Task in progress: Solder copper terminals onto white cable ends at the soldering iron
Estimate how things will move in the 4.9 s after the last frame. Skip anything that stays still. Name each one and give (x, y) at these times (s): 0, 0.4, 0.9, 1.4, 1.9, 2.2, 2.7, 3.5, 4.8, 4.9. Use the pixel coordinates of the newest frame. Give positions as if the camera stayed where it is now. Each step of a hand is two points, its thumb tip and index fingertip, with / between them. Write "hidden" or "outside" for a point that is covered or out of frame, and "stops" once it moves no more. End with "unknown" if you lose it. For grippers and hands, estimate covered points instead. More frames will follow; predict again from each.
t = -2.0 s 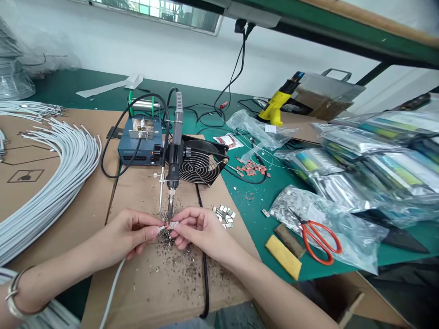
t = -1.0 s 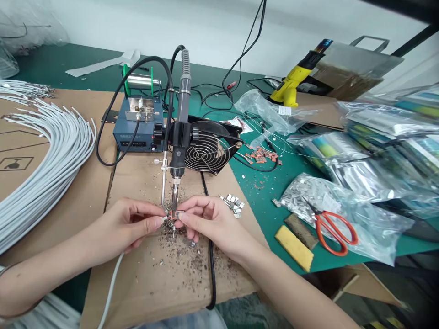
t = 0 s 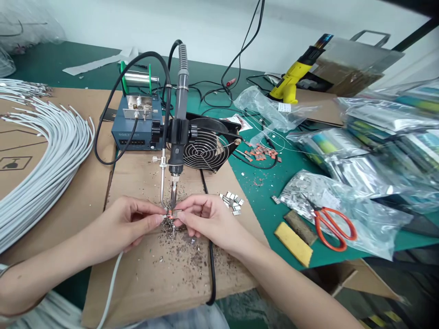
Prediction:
left hand: (169, 219)/(171, 225) (169, 217)/(172, 224) (168, 218)/(170, 226) (168, 219)/(169, 223) (169, 221)/(168, 229) (168, 221)/(166, 224) (170, 218)/(160, 227) (170, 218)/(162, 227) (170, 215)/(161, 221) (169, 215)/(161, 221)

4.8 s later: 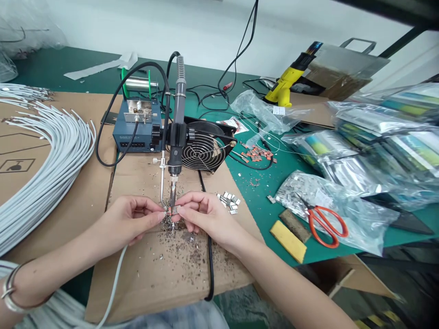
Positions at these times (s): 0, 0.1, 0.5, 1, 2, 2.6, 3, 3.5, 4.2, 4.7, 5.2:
white cable: (119, 263) (119, 263) (119, 263) (118, 264) (118, 284) (118, 280) (120, 269) (121, 266) (121, 267) (120, 269) (124, 309)
small copper terminal: (174, 211) (173, 211) (173, 211) (173, 212) (176, 256) (177, 235) (174, 220) (173, 216) (175, 216) (174, 218) (189, 265)
left hand: (170, 214)/(161, 220) (169, 214)/(161, 220) (170, 215)/(162, 222) (170, 217)/(163, 222) (170, 251)/(164, 263) (168, 233)/(167, 246) (166, 221)/(165, 232) (167, 216)/(167, 226) (166, 219)/(167, 228) (168, 220)/(167, 230) (175, 274)/(166, 282)
right hand: (173, 211)/(174, 208) (172, 212)/(175, 208) (174, 212)/(175, 208) (171, 213)/(174, 209) (183, 242)/(177, 249) (171, 238)/(174, 237) (168, 227)/(175, 218) (166, 222)/(174, 213) (171, 220)/(176, 213) (171, 224)/(176, 215) (184, 277)/(191, 261)

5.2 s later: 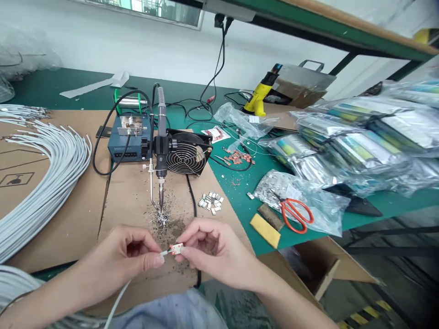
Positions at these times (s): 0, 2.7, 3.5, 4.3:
white cable: hidden (181, 279) (174, 328) (167, 308)
left hand: (166, 259)/(159, 269) (183, 294)/(180, 317) outside (170, 308)/(161, 328)
right hand: (172, 258)/(178, 246) (220, 305)/(200, 280) outside (164, 310)/(178, 315)

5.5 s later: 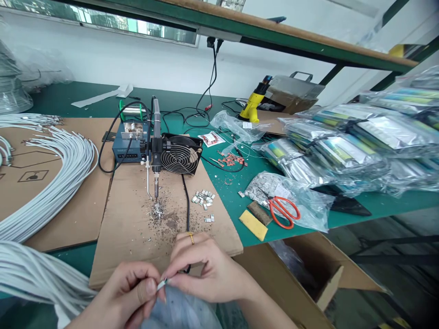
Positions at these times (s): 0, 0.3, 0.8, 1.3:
white cable: (160, 286) (162, 277) (159, 269) (162, 268)
left hand: (164, 275)/(162, 302) (168, 272)/(159, 299) (167, 268)/(158, 285) (168, 267)/(159, 281)
right hand: (164, 281)/(160, 294) (164, 281)/(158, 284) (159, 273)/(152, 265) (162, 263)/(168, 270)

